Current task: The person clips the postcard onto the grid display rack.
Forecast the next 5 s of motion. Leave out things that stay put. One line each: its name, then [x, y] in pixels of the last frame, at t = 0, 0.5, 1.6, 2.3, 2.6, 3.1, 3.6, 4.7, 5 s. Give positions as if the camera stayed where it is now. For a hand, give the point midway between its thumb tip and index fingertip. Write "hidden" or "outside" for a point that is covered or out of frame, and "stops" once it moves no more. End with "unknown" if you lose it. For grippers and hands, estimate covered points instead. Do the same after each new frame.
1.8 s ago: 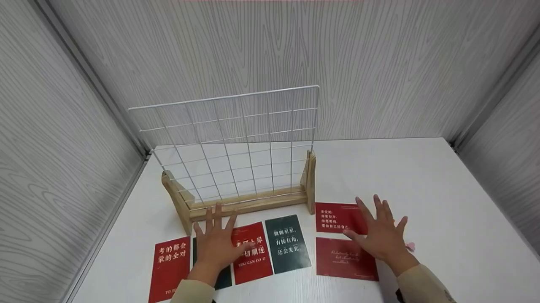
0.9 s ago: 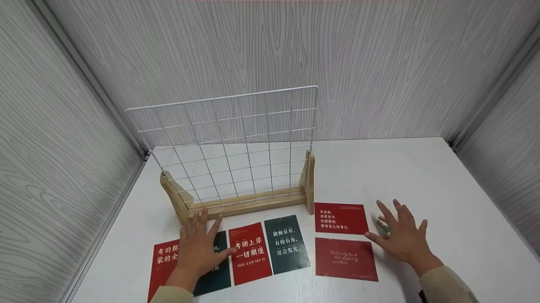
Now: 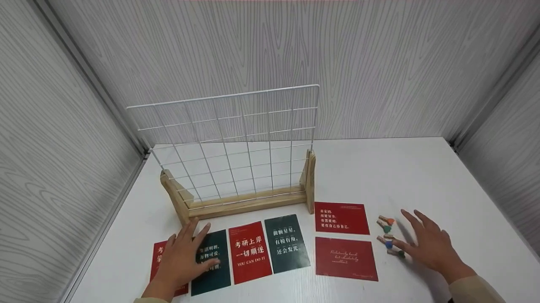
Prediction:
red postcard reading 考的都会 蒙的全对: [158, 262] [158, 262] [158, 262] [158, 262] [168, 270] [168, 272] [168, 272] [153, 253] [144, 247]
wooden clip with pink heart: [408, 246] [408, 246] [408, 246] [405, 244] [406, 244] [406, 245] [406, 244] [407, 219] [402, 207]
left hand: [212, 238] [200, 246] [169, 244] [163, 247] [163, 247] [165, 245] [160, 241] [144, 223] [134, 215]
right hand: [392, 221] [398, 230] [401, 237] [402, 239] [400, 241] [401, 241] [403, 240] [403, 216] [399, 204]

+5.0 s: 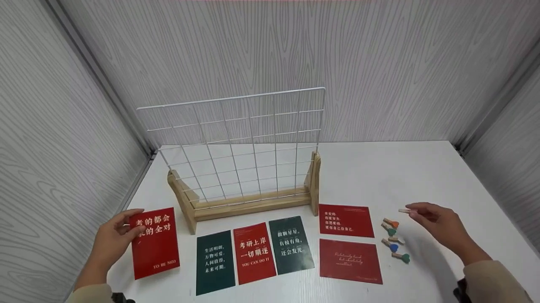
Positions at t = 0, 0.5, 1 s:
red postcard reading 考的都会 蒙的全对: [154, 243] [156, 225] [160, 204]
wooden clip with pink heart: [407, 210] [392, 192] [365, 174]
left hand: [142, 214] [141, 197] [142, 178]
right hand: [404, 207] [389, 186] [362, 169]

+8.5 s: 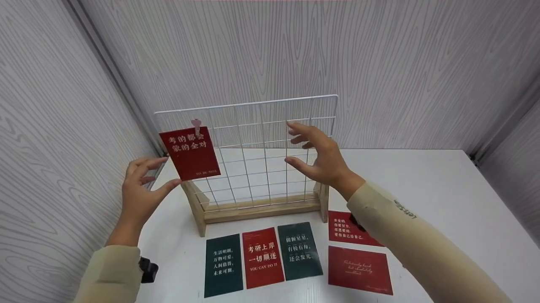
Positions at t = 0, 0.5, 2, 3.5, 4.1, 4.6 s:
wooden clip with orange heart: hidden hidden [402, 233] [400, 231] [404, 224] [404, 214]
left hand: [171, 165] [177, 187] [210, 235] [214, 244] [212, 242] [205, 236]
right hand: [284, 139] [320, 151] [385, 189] [394, 228] [396, 220] [397, 211]

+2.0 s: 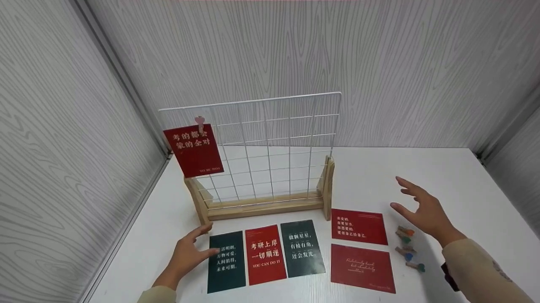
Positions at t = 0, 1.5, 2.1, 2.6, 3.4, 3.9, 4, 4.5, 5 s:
dark green postcard with four lines of text: [226, 262] [226, 262] [226, 262] [223, 256] [224, 239] [234, 225] [235, 224] [241, 218] [245, 205]
wooden clip with orange heart: [406, 231] [404, 230] [407, 223] [408, 213] [388, 205] [366, 204] [361, 203] [341, 199] [319, 182]
left hand: [213, 231] [217, 241] [215, 238] [208, 233] [208, 217] [216, 203] [218, 200] [224, 195] [228, 182]
right hand: [389, 188] [397, 227] [400, 219] [401, 209] [384, 202] [362, 197] [357, 198] [339, 195] [318, 178]

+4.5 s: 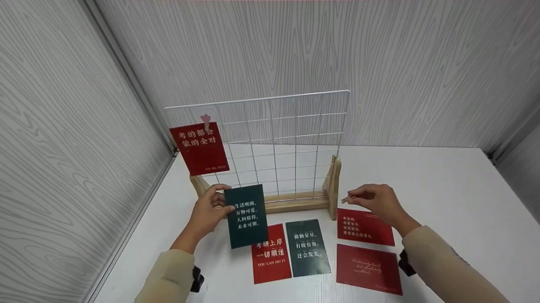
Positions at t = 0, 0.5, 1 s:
dark green postcard with four lines of text: [246, 216] [251, 204] [251, 191]
wooden clip with orange heart: [348, 199] [325, 182] [310, 171]
left hand: [229, 193] [233, 180] [232, 168]
right hand: [345, 195] [324, 178] [309, 165]

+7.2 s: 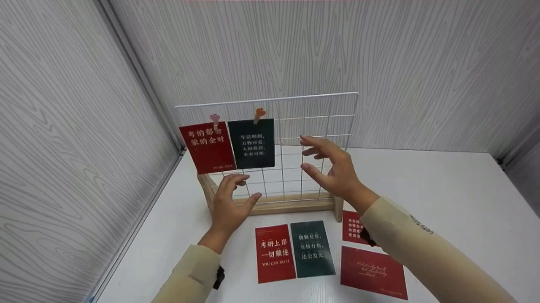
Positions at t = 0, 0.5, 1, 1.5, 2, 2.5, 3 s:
left hand: [251, 180] [259, 203] [263, 220] [263, 228] [261, 232] stops
right hand: [299, 148] [326, 164] [348, 181] [370, 198] [392, 212] [406, 224] [410, 238]

